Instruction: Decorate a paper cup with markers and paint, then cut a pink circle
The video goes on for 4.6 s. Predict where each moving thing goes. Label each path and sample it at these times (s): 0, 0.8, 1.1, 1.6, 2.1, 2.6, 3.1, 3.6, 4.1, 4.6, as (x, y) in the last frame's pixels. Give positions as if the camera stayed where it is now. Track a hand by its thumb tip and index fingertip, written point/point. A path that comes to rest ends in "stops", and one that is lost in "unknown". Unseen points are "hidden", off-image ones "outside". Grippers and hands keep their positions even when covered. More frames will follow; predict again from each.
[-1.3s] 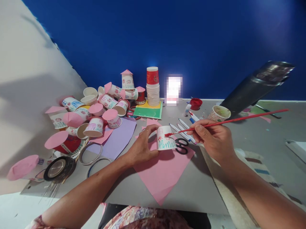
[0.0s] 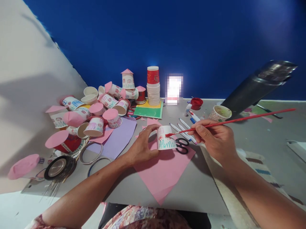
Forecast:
long red paintbrush: (231, 122) (237, 120) (238, 119) (238, 119) (240, 118) (235, 120) (242, 119) (197, 150) (190, 152) (223, 129)
left hand: (157, 150)/(162, 129) (158, 150)/(161, 129) (157, 150)/(161, 129) (157, 150)/(161, 129) (157, 150)/(161, 128) (157, 151)/(162, 129) (157, 151)/(161, 129) (164, 154)/(162, 129) (165, 156)/(169, 128) (161, 149)/(161, 126)
right hand: (196, 125)/(193, 129) (198, 125)/(194, 129) (201, 124)/(197, 127) (201, 123)/(197, 126) (204, 122)/(200, 126) (200, 123)/(196, 127) (205, 121)/(201, 125) (177, 158)/(176, 123) (173, 156)/(172, 127) (210, 127)/(199, 125)

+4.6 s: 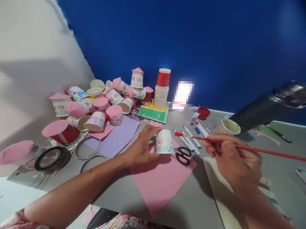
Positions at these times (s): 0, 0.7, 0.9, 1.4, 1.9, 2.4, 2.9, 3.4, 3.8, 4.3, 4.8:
long red paintbrush: (239, 146) (224, 150) (223, 151) (226, 150) (228, 149) (231, 149) (232, 150) (233, 151) (233, 151) (236, 150) (238, 151)
left hand: (163, 156)/(166, 131) (165, 157)/(168, 134) (166, 158)/(168, 135) (167, 159)/(169, 135) (165, 157)/(167, 133) (166, 158)/(168, 133) (167, 159)/(168, 133) (166, 159)/(169, 135) (167, 160)/(169, 136) (169, 161)/(169, 135) (167, 158)/(169, 134)
right hand: (223, 141)/(211, 137) (207, 146)/(200, 147) (204, 148)/(199, 149) (203, 146)/(197, 148) (206, 145)/(200, 148) (207, 145)/(201, 146) (206, 144)/(200, 147) (205, 145)/(199, 148) (203, 146)/(198, 149) (207, 144)/(201, 148) (209, 144)/(202, 147)

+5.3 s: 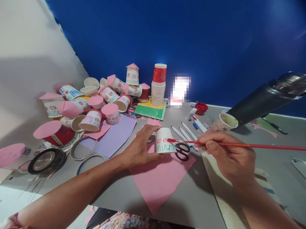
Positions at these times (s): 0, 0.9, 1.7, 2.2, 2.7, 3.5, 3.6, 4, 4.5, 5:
long red paintbrush: (237, 145) (240, 143) (244, 147) (243, 147) (244, 146) (247, 145) (247, 145) (250, 146) (252, 146) (253, 146)
left hand: (164, 155)/(165, 129) (165, 155)/(164, 129) (158, 153)/(162, 129) (158, 154)/(163, 130) (160, 154)/(163, 129) (158, 152)/(162, 129) (158, 152)/(162, 129) (157, 153)/(163, 130) (159, 153)/(163, 130) (160, 153)/(162, 129)
right hand: (207, 141)/(200, 143) (212, 139)/(206, 140) (213, 142)/(205, 145) (209, 141)/(202, 143) (211, 140)/(205, 141) (214, 140)/(207, 142) (214, 140)/(206, 142) (214, 140)/(206, 143) (214, 139)/(207, 141) (218, 139)/(209, 141)

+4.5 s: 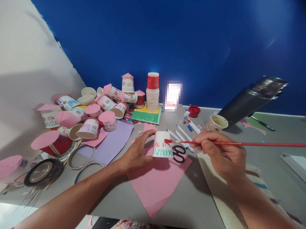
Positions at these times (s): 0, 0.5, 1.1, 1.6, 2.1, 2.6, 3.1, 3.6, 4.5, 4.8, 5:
long red paintbrush: (234, 144) (235, 144) (234, 146) (235, 145) (236, 145) (236, 145) (234, 147) (236, 157) (213, 165) (221, 150) (222, 148)
left hand: (156, 157)/(159, 134) (157, 157)/(158, 133) (157, 156)/(158, 132) (156, 157)/(158, 132) (158, 157)/(158, 133) (156, 156)/(159, 134) (156, 156)/(160, 135) (159, 159)/(160, 134) (152, 154)/(161, 131) stops
right hand: (203, 140)/(197, 142) (206, 140)/(199, 142) (207, 141)/(198, 144) (206, 140)/(199, 143) (207, 140)/(200, 141) (207, 141)/(200, 141) (203, 142)/(196, 144) (194, 147)/(189, 135) (187, 146)/(181, 135) (197, 143)/(188, 144) (198, 142)/(192, 147)

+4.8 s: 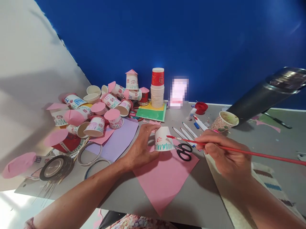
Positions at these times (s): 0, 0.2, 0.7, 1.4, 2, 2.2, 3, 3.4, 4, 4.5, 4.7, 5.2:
long red paintbrush: (235, 151) (236, 148) (240, 145) (239, 147) (241, 146) (241, 146) (242, 149) (243, 147) (246, 145) stops
right hand: (207, 142)/(197, 143) (209, 141)/(201, 146) (203, 140)/(200, 142) (197, 144)/(194, 147) (200, 142)/(196, 145) (200, 142)/(198, 145) (198, 144)/(195, 148) (199, 143)/(196, 147) (203, 140)/(199, 145) (202, 140)/(199, 145) (202, 141)/(198, 145) (204, 139)/(201, 145)

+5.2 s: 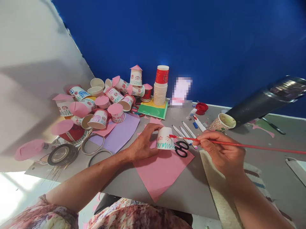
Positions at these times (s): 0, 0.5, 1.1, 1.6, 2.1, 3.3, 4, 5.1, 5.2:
long red paintbrush: (237, 145) (234, 147) (234, 148) (237, 146) (238, 145) (238, 145) (240, 145) (207, 166) (231, 155)
right hand: (200, 138)/(197, 143) (197, 141)/(194, 144) (195, 142)/(192, 146) (202, 139)/(198, 143) (203, 139)/(199, 142) (203, 139)/(199, 143) (206, 135)/(201, 137) (189, 145)/(185, 130) (206, 141)/(196, 131)

